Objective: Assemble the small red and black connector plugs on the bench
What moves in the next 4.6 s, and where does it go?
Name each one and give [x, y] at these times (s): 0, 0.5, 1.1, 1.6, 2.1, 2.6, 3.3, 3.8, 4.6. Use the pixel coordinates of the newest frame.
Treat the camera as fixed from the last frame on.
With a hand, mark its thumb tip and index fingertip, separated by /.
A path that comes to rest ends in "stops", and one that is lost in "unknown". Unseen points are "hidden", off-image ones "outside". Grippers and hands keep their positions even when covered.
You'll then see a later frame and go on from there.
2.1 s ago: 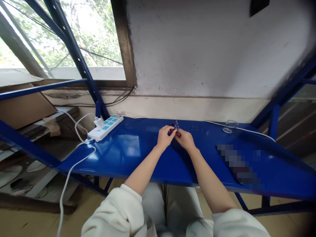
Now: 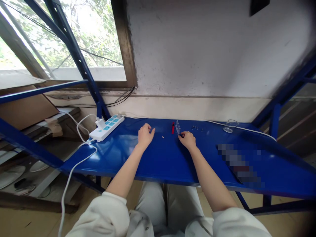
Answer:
red connector plug: [173, 130] [173, 130] [168, 130] [169, 131] [170, 131] [172, 133] [152, 127] stops
left hand: [154, 129]/[151, 129] [170, 136]/[174, 128] [167, 131]/[167, 131] [167, 132]/[167, 131] [167, 132]/[169, 128] [171, 133]/[171, 133] [151, 125]/[152, 125] stops
right hand: [180, 136]/[180, 135] [178, 135]/[180, 134] [178, 134]/[179, 134] [175, 135]/[176, 136] [175, 136]/[176, 137] [174, 134]/[174, 136] [171, 136]/[170, 135] stops

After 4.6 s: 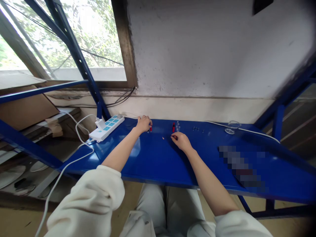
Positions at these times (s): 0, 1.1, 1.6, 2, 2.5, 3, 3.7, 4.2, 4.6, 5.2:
red connector plug: [173, 130] [173, 128] [167, 129] [166, 131] [166, 130] [167, 131] [171, 130] [156, 125] [153, 128] [154, 128]
clear plastic sleeve: hidden hidden hidden [177, 129] [174, 129] [173, 130] [173, 130] [157, 127] [154, 130] hidden
left hand: [151, 126]/[151, 126] [171, 132]/[174, 128] [165, 130]/[165, 129] [165, 132]/[165, 131] [165, 131]/[164, 130] [164, 131]/[164, 130] [171, 131]/[170, 129] [155, 123]/[155, 122] [152, 126]/[153, 127] [153, 126]/[154, 126]
right hand: [172, 137]/[171, 136] [177, 137]/[176, 134] [175, 136]/[176, 132] [175, 136]/[175, 132] [178, 130]/[177, 129] [178, 129]/[177, 130] [176, 129]/[175, 130] stops

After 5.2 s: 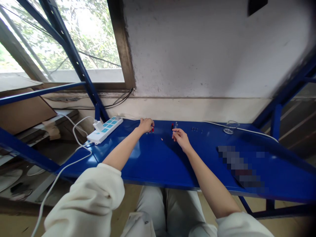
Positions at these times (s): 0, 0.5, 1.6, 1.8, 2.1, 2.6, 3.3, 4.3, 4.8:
black connector plug: [172, 128] [172, 128] [171, 128] [166, 129] [164, 131] [164, 130] [167, 131] [157, 128] [157, 127]
clear plastic sleeve: hidden hidden hidden [176, 128] [175, 129] [172, 130] [171, 131] [157, 131] [156, 131]
left hand: [152, 128]/[153, 127] [152, 129]/[154, 127] [171, 129]/[172, 129] [167, 129]/[168, 128] [165, 132]/[164, 131] [163, 131]/[162, 130] [165, 132]/[165, 131] [156, 127]/[157, 126] [155, 126]/[157, 126]

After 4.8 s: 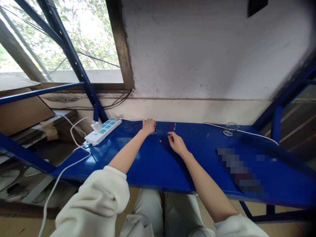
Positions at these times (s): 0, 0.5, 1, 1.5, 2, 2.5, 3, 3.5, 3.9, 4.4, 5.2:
red connector plug: [171, 128] [171, 128] [171, 128] [171, 128] [170, 129] [170, 131] [167, 133] [165, 132] [166, 133] [166, 134] [159, 131]
clear plastic sleeve: [175, 126] [175, 126] [175, 126] [175, 126] [175, 126] [175, 126] [175, 126] [173, 130] [172, 133] [169, 135] hidden
left hand: [154, 128]/[155, 127] [154, 127]/[155, 128] [153, 129]/[155, 127] [159, 129]/[160, 122] [170, 132]/[173, 124] [168, 131]/[168, 130] [165, 134]/[164, 134] [163, 132]/[163, 132] [165, 133]/[166, 133] [164, 132]/[165, 129] [152, 131]/[152, 129]
right hand: [169, 137]/[167, 133] [169, 137]/[167, 134] [170, 137]/[167, 134] [173, 137]/[171, 134] [176, 137]/[175, 135] [173, 137]/[173, 133] [170, 133]/[172, 129] [178, 129]/[177, 130] [177, 131]/[177, 132] [166, 137]/[168, 136] [159, 134]/[159, 134]

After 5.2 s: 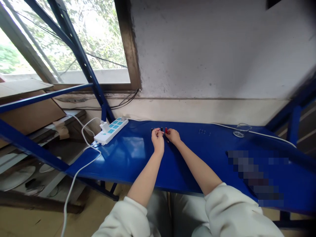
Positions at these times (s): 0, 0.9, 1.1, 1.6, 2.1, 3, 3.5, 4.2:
red connector plug: [166, 131] [166, 130] [166, 130] [166, 130] [166, 130] [171, 132] [177, 133] [172, 132]
clear plastic sleeve: hidden [167, 133] [167, 133] [167, 133] [167, 133] [174, 133] [180, 134] [179, 132]
left hand: [159, 131]/[160, 129] [172, 136]/[172, 141] [172, 136]/[172, 141] [172, 136]/[172, 140] [174, 138]/[173, 133] [169, 132]/[171, 130] [176, 133]/[176, 132] [168, 128]/[170, 132]
right hand: [166, 134]/[166, 134] [180, 136]/[178, 135] [181, 136]/[178, 135] [180, 137]/[178, 136] [181, 136]/[178, 135] [179, 136]/[177, 135] [184, 132]/[181, 140] [187, 131]/[184, 139]

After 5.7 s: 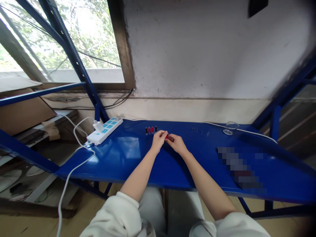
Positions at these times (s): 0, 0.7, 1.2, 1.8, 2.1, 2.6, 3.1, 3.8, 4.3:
black connector plug: [156, 129] [156, 129] [156, 129] [156, 129] [156, 129] [161, 130] [167, 131] stops
red connector plug: [169, 138] [176, 127] stops
clear plastic sleeve: [156, 132] [156, 132] [156, 132] [156, 132] [159, 132] [165, 132] [171, 131] stops
left hand: [167, 132]/[168, 135] [168, 134]/[169, 137] [169, 134]/[169, 138] [166, 135]/[166, 137] [161, 135]/[157, 125] [159, 133]/[157, 126] [166, 132]/[167, 130] [167, 131]/[167, 130] [168, 131]/[168, 131]
right hand: [166, 139]/[166, 141] [175, 129]/[176, 130] [176, 130]/[176, 130] [177, 131]/[177, 130] [178, 132]/[179, 131] [170, 138]/[169, 137] [175, 131]/[173, 138] stops

